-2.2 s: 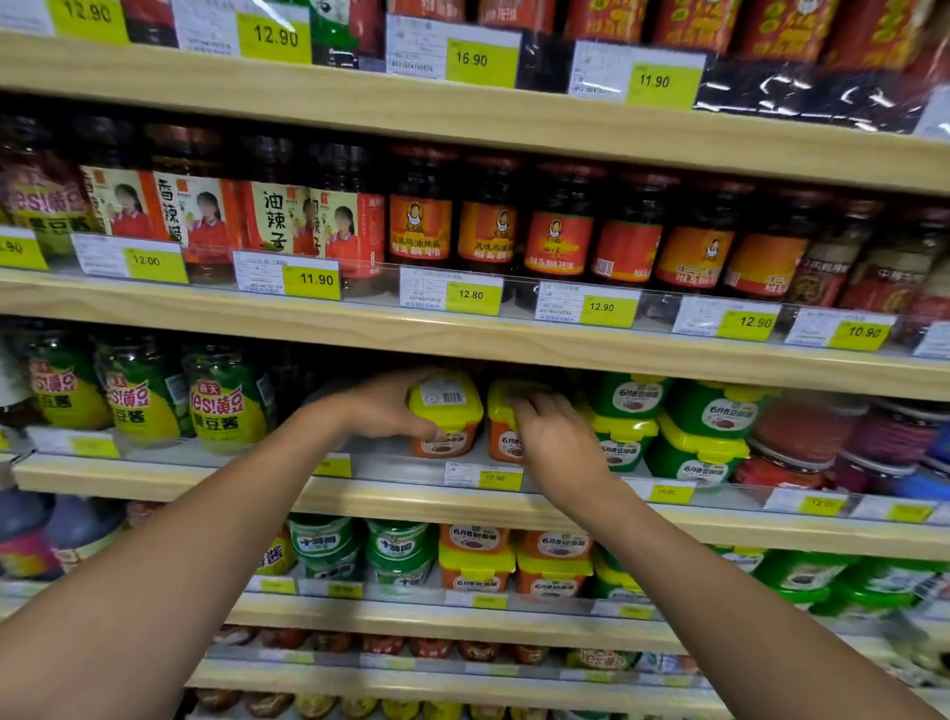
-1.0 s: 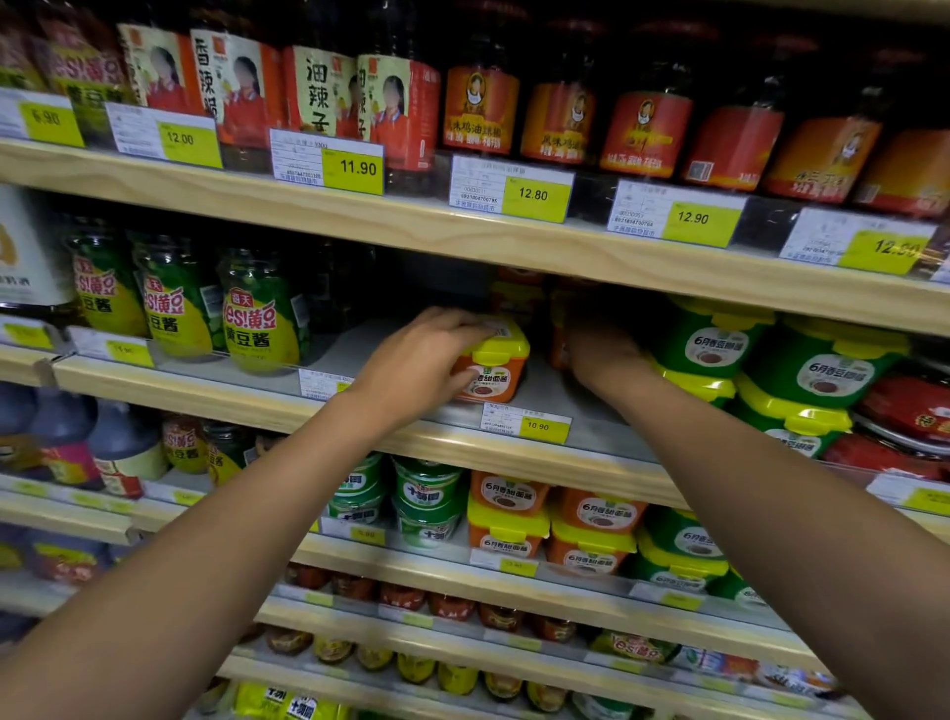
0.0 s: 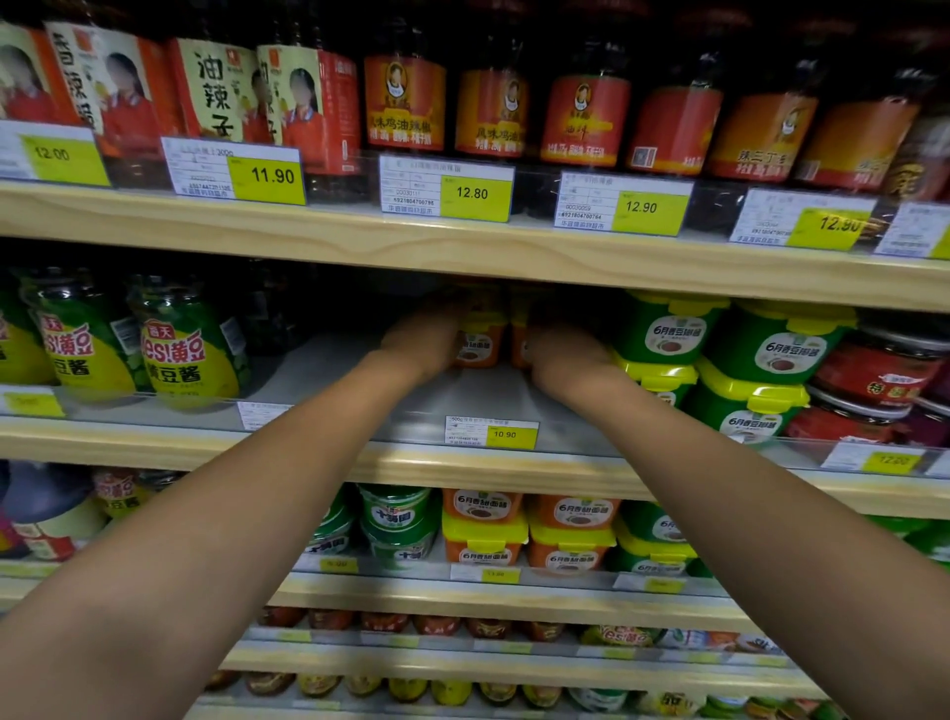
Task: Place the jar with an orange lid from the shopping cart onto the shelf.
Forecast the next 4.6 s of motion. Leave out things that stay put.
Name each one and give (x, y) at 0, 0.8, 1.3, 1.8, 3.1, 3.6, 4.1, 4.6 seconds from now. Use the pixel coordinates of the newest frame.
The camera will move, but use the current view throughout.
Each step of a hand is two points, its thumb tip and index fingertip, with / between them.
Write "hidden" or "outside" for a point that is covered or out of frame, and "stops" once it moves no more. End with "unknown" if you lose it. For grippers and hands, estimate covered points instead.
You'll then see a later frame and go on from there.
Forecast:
left hand: (454, 365)/(477, 299) (468, 386)/(458, 329) (522, 616)/(524, 475) outside outside outside outside outside
right hand: (537, 342)/(531, 324) (512, 368)/(534, 340) (651, 578)/(690, 461) outside unknown

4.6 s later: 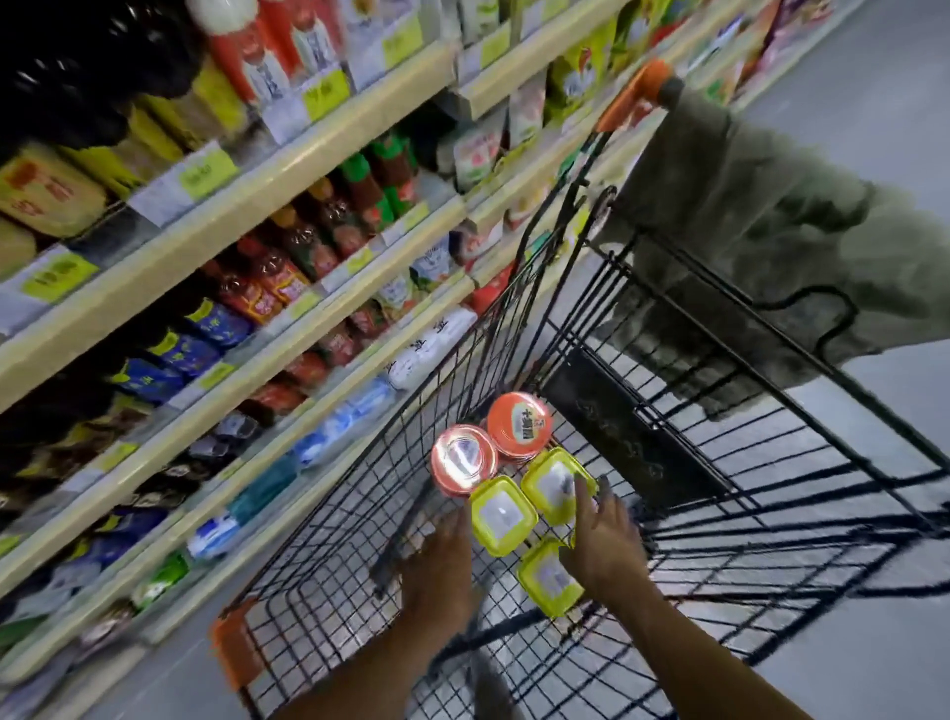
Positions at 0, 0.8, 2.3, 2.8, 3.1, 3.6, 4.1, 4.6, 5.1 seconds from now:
orange tub with yellow lid: (502, 515) (503, 520) outside hidden hidden hidden hidden hidden hidden
orange tub with yellow lid: (557, 484) (549, 482) outside hidden hidden hidden hidden hidden hidden
left hand: (491, 573)/(461, 490) (511, 550)/(480, 472) unknown
right hand: (559, 544)/(585, 469) (536, 517)/(572, 437) unknown

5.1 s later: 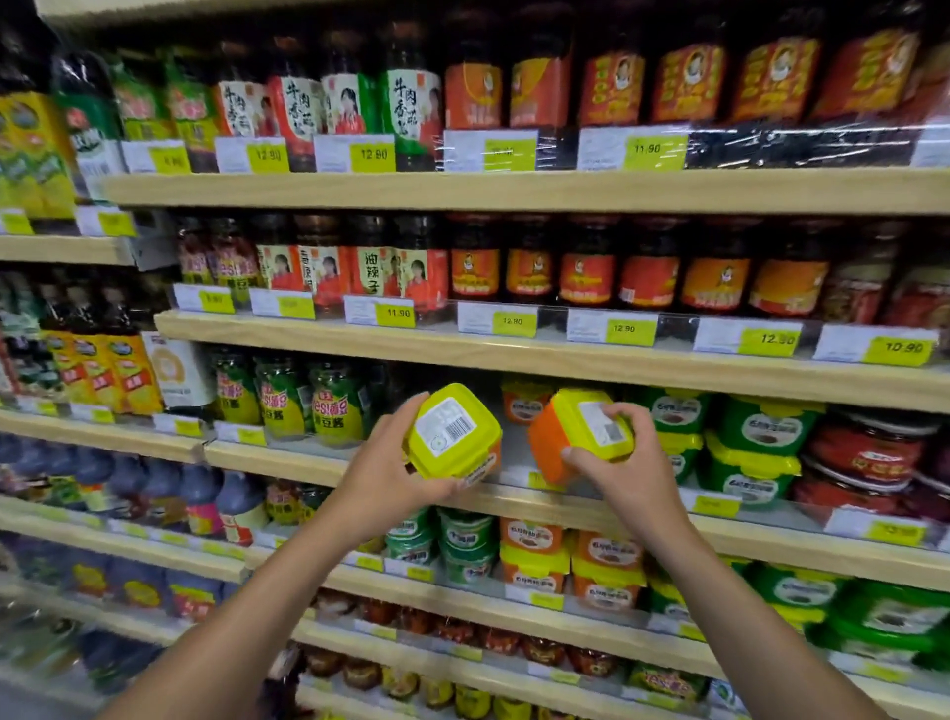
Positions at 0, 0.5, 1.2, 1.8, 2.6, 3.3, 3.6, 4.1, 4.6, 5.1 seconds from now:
orange tub with yellow lid: (454, 436) (491, 409) (486, 425) (488, 427) (485, 428) (483, 427) (480, 424) (483, 422) (519, 381) (525, 379)
orange tub with yellow lid: (580, 435) (561, 423) (554, 434) (559, 396) (571, 372) (574, 372) (574, 377) stops
left hand: (462, 479)/(429, 389) (485, 436)/(483, 387) (488, 449)/(484, 393) (483, 444)/(481, 386) (480, 445)/(480, 385) (480, 446)/(482, 385) (479, 449)/(472, 394) (475, 453)/(481, 412) (515, 392)/(507, 364) (513, 386)/(506, 376)
right hand: (565, 447)/(603, 415) (542, 435)/(568, 400) (540, 441)/(568, 405) (538, 398)/(585, 369) (553, 367)/(598, 356) (575, 389)/(595, 372) (561, 391)/(595, 379) (506, 453)/(506, 449) (536, 385)/(550, 378) (543, 373)/(550, 379)

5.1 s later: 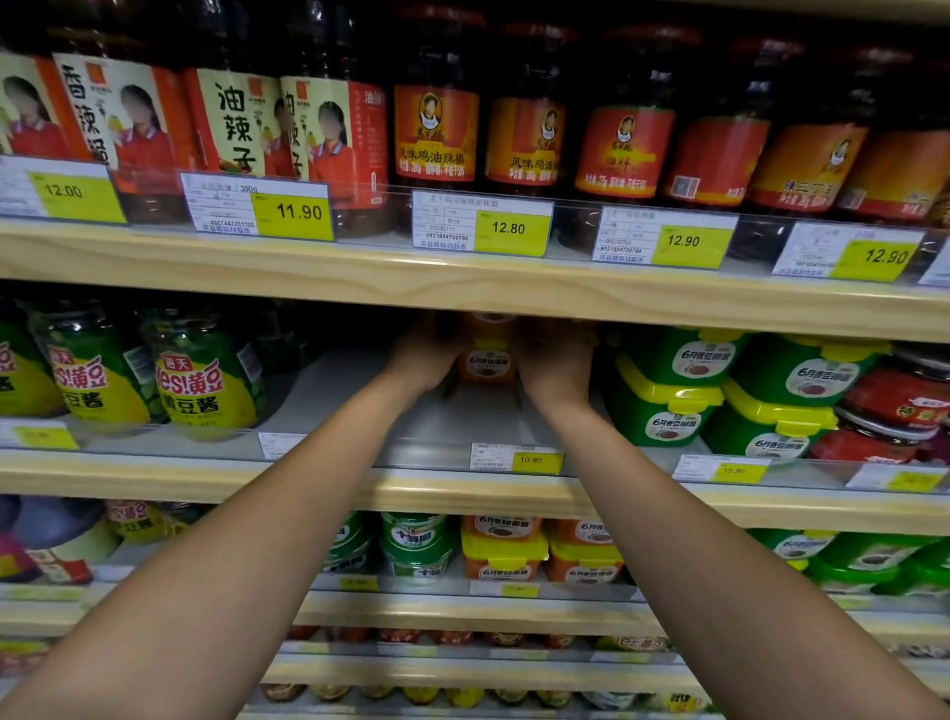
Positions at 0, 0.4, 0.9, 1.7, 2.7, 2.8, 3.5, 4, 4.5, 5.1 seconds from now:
left hand: (473, 335)/(456, 320) (478, 324)/(461, 315) (485, 343)/(467, 314) (456, 456)/(439, 371) outside outside unknown
right hand: (516, 315)/(520, 323) (533, 317)/(541, 330) (526, 314)/(542, 322) (531, 425)/(561, 374) unknown

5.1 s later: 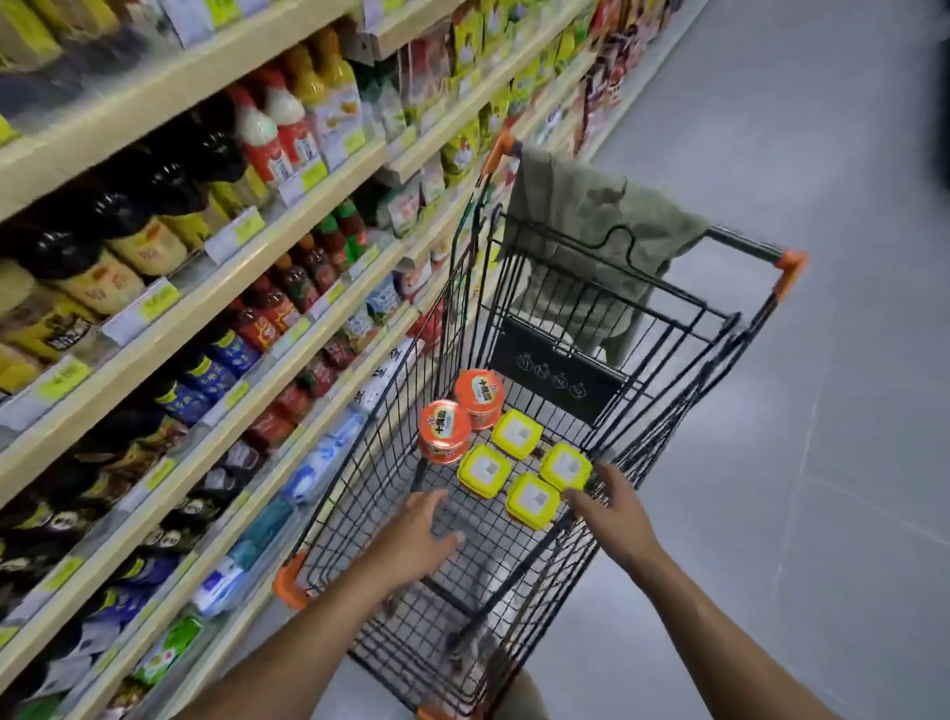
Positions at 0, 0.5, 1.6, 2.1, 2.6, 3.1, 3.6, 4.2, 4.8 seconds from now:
orange tub with yellow lid: (484, 471) (484, 471) (487, 470) (475, 484) (405, 494) outside hidden hidden hidden
orange tub with yellow lid: (566, 468) (566, 468) (557, 468) (555, 451) (497, 428) (245, 602) hidden hidden hidden
left hand: (465, 530)/(449, 484) (476, 498)/(465, 460) (496, 494)/(489, 443) (477, 513)/(475, 455) (418, 530)/(398, 453) outside unknown
right hand: (564, 490)/(589, 462) (562, 442)/(574, 423) (561, 493)/(547, 437) (555, 480)/(547, 428) (494, 467)/(493, 395) (254, 664)/(221, 519) unknown

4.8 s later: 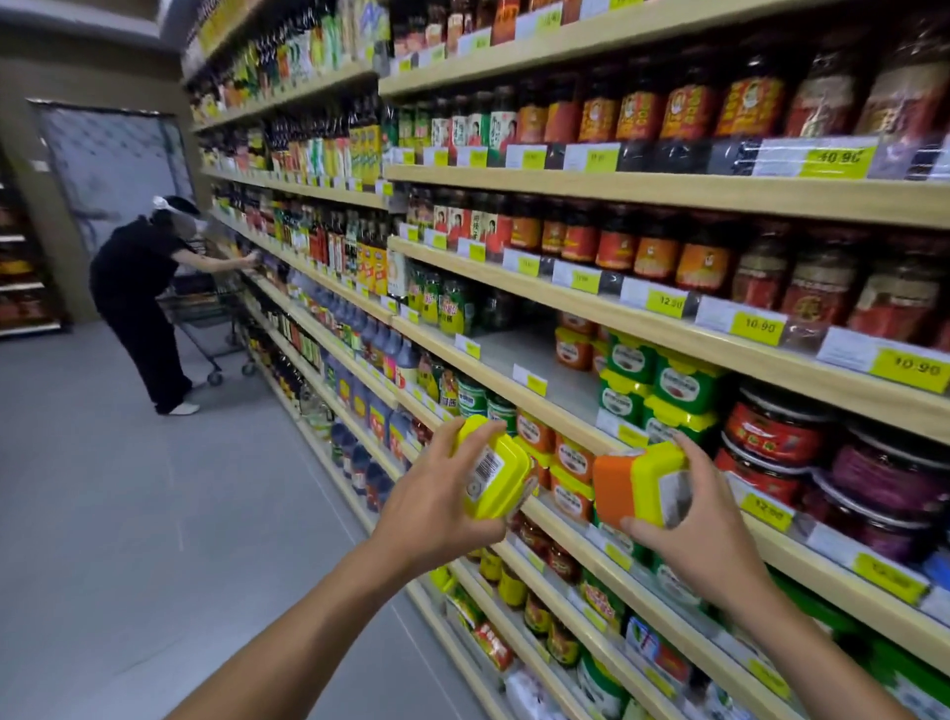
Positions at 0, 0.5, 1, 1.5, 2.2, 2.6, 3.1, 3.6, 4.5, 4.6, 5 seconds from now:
orange tub with yellow lid: (494, 471) (496, 367) (500, 327) (525, 331) (521, 342) (519, 341) (519, 340) (520, 342) (531, 345) (535, 346) (542, 349)
orange tub with yellow lid: (641, 488) (577, 387) (548, 358) (542, 346) (552, 349) (551, 352) (546, 351) (568, 365) stops
left hand: (503, 526)/(505, 418) (496, 402)/(505, 334) (493, 357)/(513, 304) (513, 350)/(537, 309) (510, 348)/(538, 332) (511, 346)/(529, 328) (510, 346)/(528, 329) (511, 347)/(529, 330) (522, 348)/(541, 332) (526, 349)/(545, 333) (532, 352)/(551, 337)
right hand: (621, 513)/(676, 425) (555, 405)/(613, 349) (526, 366)/(590, 335) (523, 354)/(580, 322) (538, 355)/(570, 337) (537, 349)/(570, 344) (545, 354)/(555, 341) (567, 385)/(576, 351) stops

